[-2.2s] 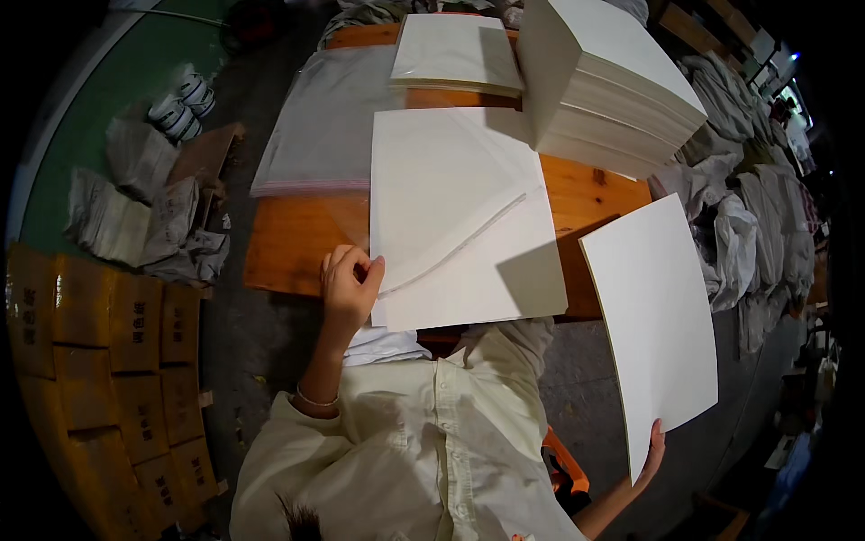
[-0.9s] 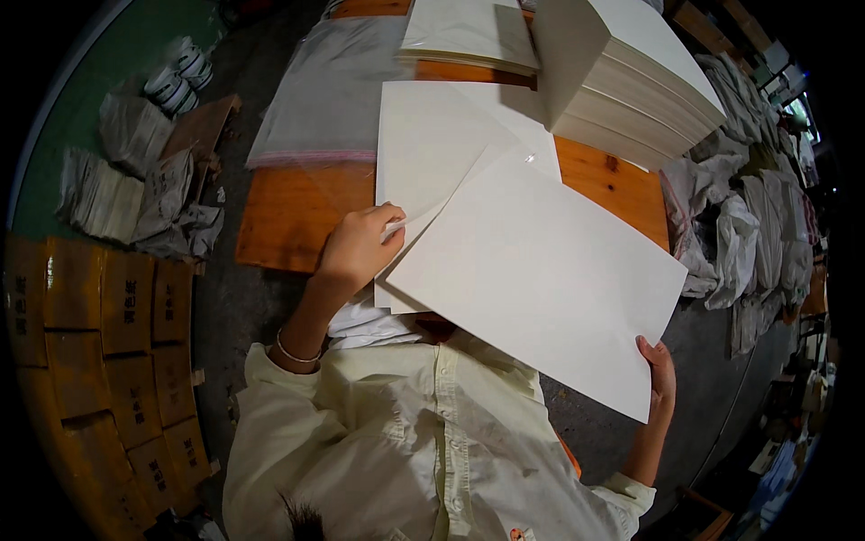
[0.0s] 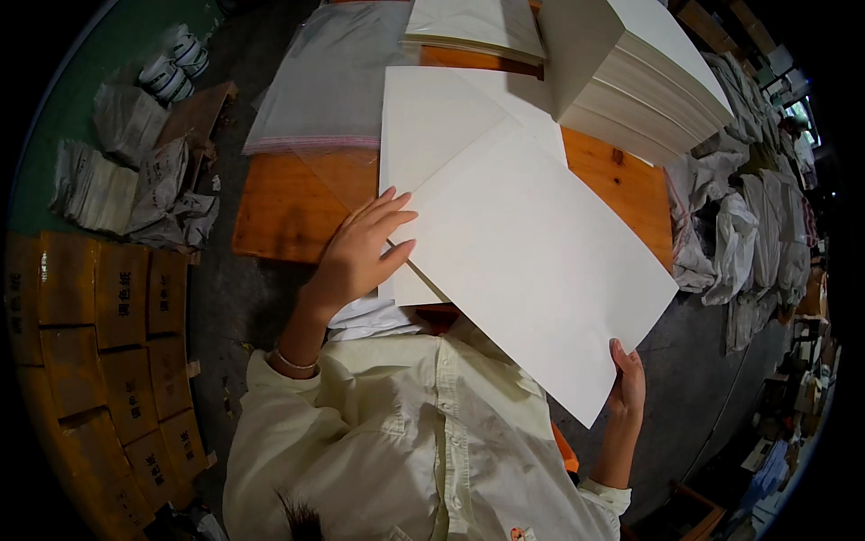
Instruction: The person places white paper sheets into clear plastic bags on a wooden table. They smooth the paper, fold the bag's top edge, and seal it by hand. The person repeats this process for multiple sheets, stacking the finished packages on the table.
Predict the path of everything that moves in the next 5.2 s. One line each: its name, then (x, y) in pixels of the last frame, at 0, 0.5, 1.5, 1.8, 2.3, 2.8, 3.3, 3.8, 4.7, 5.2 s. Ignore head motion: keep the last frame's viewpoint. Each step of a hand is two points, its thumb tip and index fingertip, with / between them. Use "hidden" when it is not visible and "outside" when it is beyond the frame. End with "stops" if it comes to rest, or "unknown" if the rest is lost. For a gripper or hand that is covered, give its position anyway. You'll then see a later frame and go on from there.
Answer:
thin bundle of white paper sheets: (534, 264) (526, 259) (486, 239) (476, 220) (465, 210) (454, 215) (467, 227) (485, 230) (468, 210) (461, 207)
clear plastic bag: (403, 151) (402, 154) (401, 158) (400, 158) (399, 158) (393, 159) (428, 178) (469, 205) (464, 204) (460, 205)
right hand: (616, 341)/(609, 332) (605, 336)/(598, 329) (569, 333)/(560, 317) (556, 320)/(546, 303) (542, 306)/(530, 289) (544, 326)/(531, 310) (554, 346)/(542, 329) (550, 337)/(542, 316) (534, 327)/(513, 336) (535, 337)/(483, 335)

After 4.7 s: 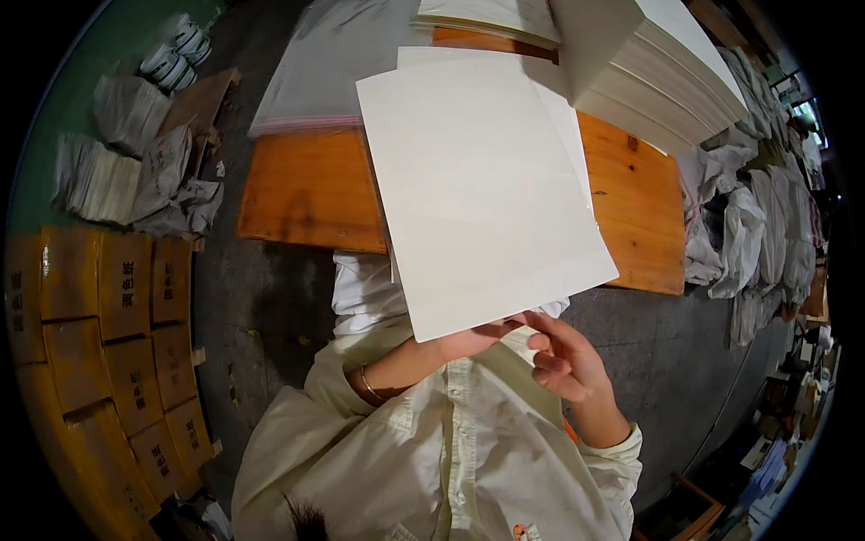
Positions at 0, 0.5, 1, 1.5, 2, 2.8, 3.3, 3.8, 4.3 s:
thin bundle of white paper sheets: (484, 192) (477, 190) (475, 186) (475, 184) (474, 179) (474, 180) (473, 173) (467, 159) (460, 145)
clear plastic bag: (480, 187) (475, 187) (472, 185) (473, 182) (473, 179) (474, 180) (473, 176) (466, 165) (460, 154)
left hand: (479, 270)/(513, 282) (489, 326)/(494, 312) (468, 310)/(476, 296) (471, 309)/(476, 290) (472, 305)/(478, 291) (458, 296)/(467, 300) (442, 293)/(454, 298) (451, 296)/(462, 293) (452, 296)/(464, 294)
right hand: (550, 313)/(529, 322) (551, 323)/(498, 320) (546, 318)/(499, 309) (546, 308)/(493, 305) (540, 302)/(495, 294) (528, 314)/(516, 289) (498, 292)/(495, 272) (485, 267)/(483, 244) (482, 247)/(476, 219)

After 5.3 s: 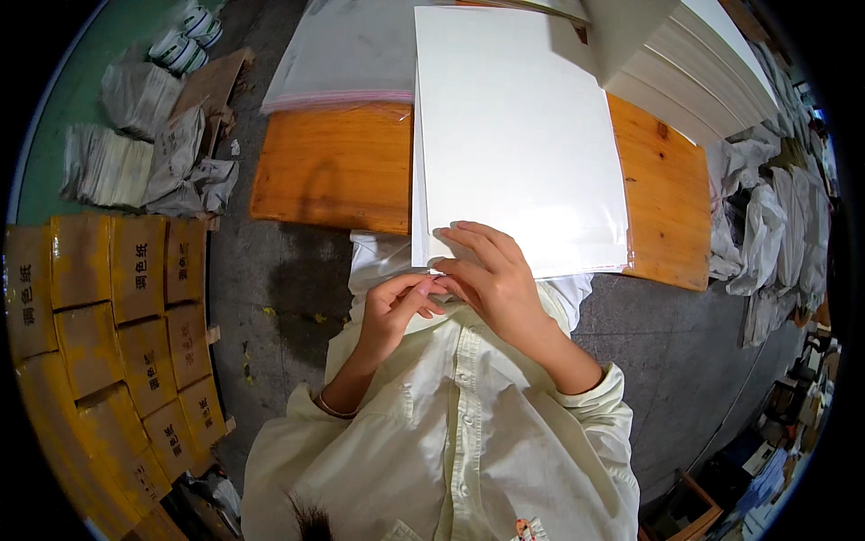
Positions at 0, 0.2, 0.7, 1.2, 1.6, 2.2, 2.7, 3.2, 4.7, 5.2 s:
thin bundle of white paper sheets: (520, 135) (519, 134) (522, 133) (515, 135) (515, 134) (516, 131) (515, 141) (515, 141) (519, 116) (522, 94)
clear plastic bag: (520, 141) (519, 140) (522, 140) (515, 142) (515, 141) (515, 139) (513, 144) (515, 148) (519, 119) (521, 97)
thin adhesive backing strip: hidden hidden hidden hidden hidden (506, 287) (686, 384) hidden hidden hidden
left hand: (423, 284)/(437, 281) (423, 285)/(437, 280) (419, 273)/(436, 284) (416, 278)/(424, 289) (422, 284)/(426, 296) (417, 280)/(423, 293) (396, 286)/(406, 300) (368, 273)/(363, 242) (405, 205)/(407, 198) (406, 172)/(413, 165)
right hand: (450, 285)/(448, 267) (446, 285)/(444, 270) (451, 287)/(449, 275) (437, 292)/(431, 279) (441, 296)/(435, 280) (451, 323)/(457, 313) (694, 406)/(694, 401) (668, 320)/(682, 308) (621, 235)/(614, 232) (619, 207)/(614, 202)

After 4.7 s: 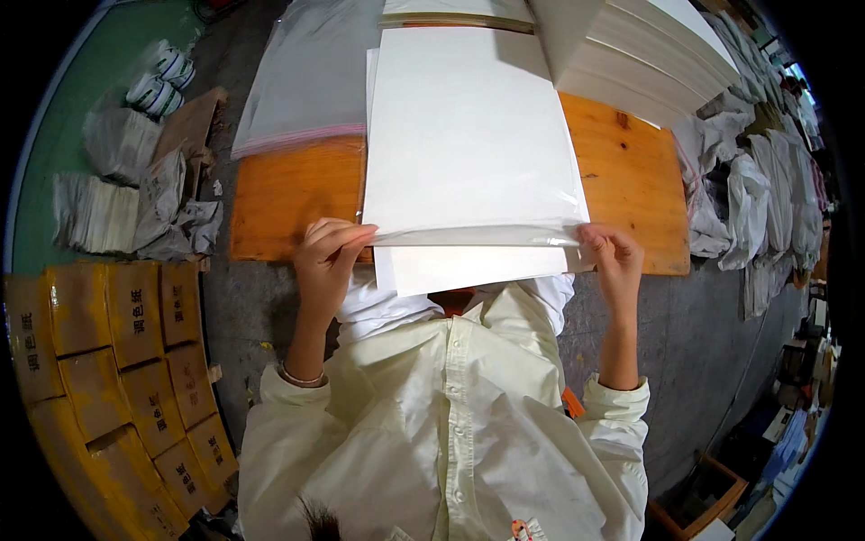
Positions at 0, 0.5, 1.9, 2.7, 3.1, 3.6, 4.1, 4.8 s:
thin bundle of white paper sheets: (470, 133) (471, 110) (470, 111) (471, 114) (475, 112) (474, 113) stops
clear plastic bag: (470, 135) (471, 112) (470, 113) (471, 114) (475, 112) (474, 113) stops
left hand: (368, 236)/(369, 229) (366, 204)/(371, 196) (377, 209)/(370, 207) (380, 204)/(354, 189) (381, 201)/(346, 183) (411, 219)/(427, 204) (444, 215)/(414, 166) (392, 211)/(366, 177)
right hand: (588, 234)/(581, 232) (583, 205)/(578, 201) (578, 206)/(581, 203) (569, 201)/(590, 183) (570, 200)/(605, 179) (556, 208)/(551, 198) (515, 213)/(534, 177) (527, 216)/(567, 184)

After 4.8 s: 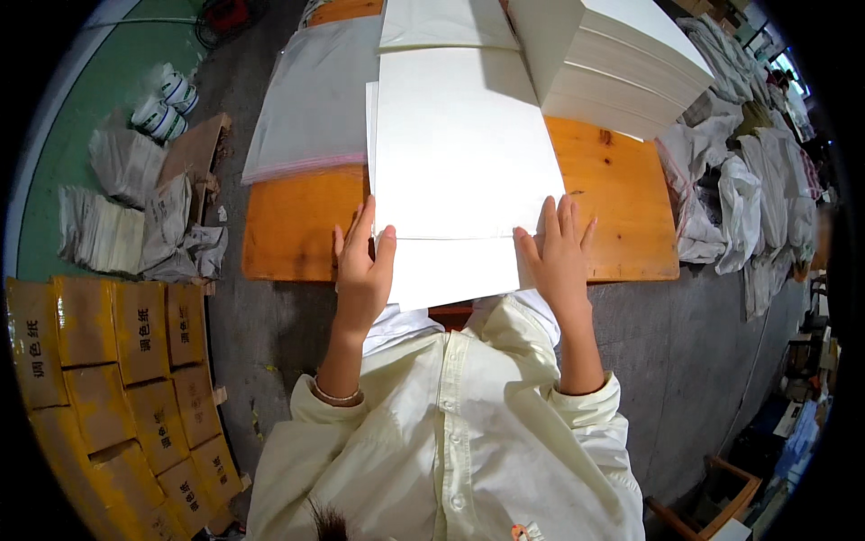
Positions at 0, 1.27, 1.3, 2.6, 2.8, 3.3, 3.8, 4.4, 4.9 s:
thin bundle of white paper sheets: (462, 142) (398, 162) (394, 147) (451, 7) (446, 9) stops
clear plastic bag: (462, 142) (398, 162) (394, 147) (451, 7) (446, 9) stops
left hand: (394, 231)/(370, 200) (350, 264)/(357, 250) (345, 246)/(356, 230) (473, 33)/(466, 27) (463, 54)/(467, 37) (461, 49)/(451, 49) (456, 55)/(451, 48) (414, 327)/(407, 291) outside
right hand: (519, 232)/(556, 201) (576, 271)/(592, 235) (564, 271)/(578, 233) unknown

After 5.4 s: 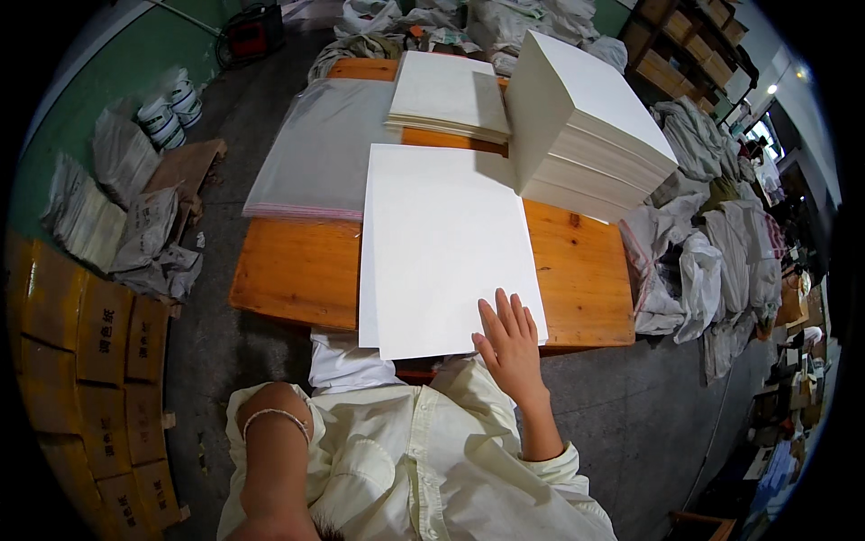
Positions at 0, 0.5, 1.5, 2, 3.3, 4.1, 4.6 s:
loose stack of white paper sheets: (450, 246) (450, 246) (449, 252) (443, 251) (432, 244) (425, 253) (421, 258)
left hand: outside (448, 366)/(445, 334) (445, 349)/(463, 315) (454, 358)/(469, 313) (422, 319)/(454, 301) (420, 338)/(435, 320) (439, 366)/(445, 337)
right hand: (477, 337)/(485, 304) (483, 355)/(488, 317) (543, 336)/(550, 312) (548, 325)/(554, 299) (561, 290)/(553, 278) (550, 266)/(513, 260) (554, 305)/(549, 279)

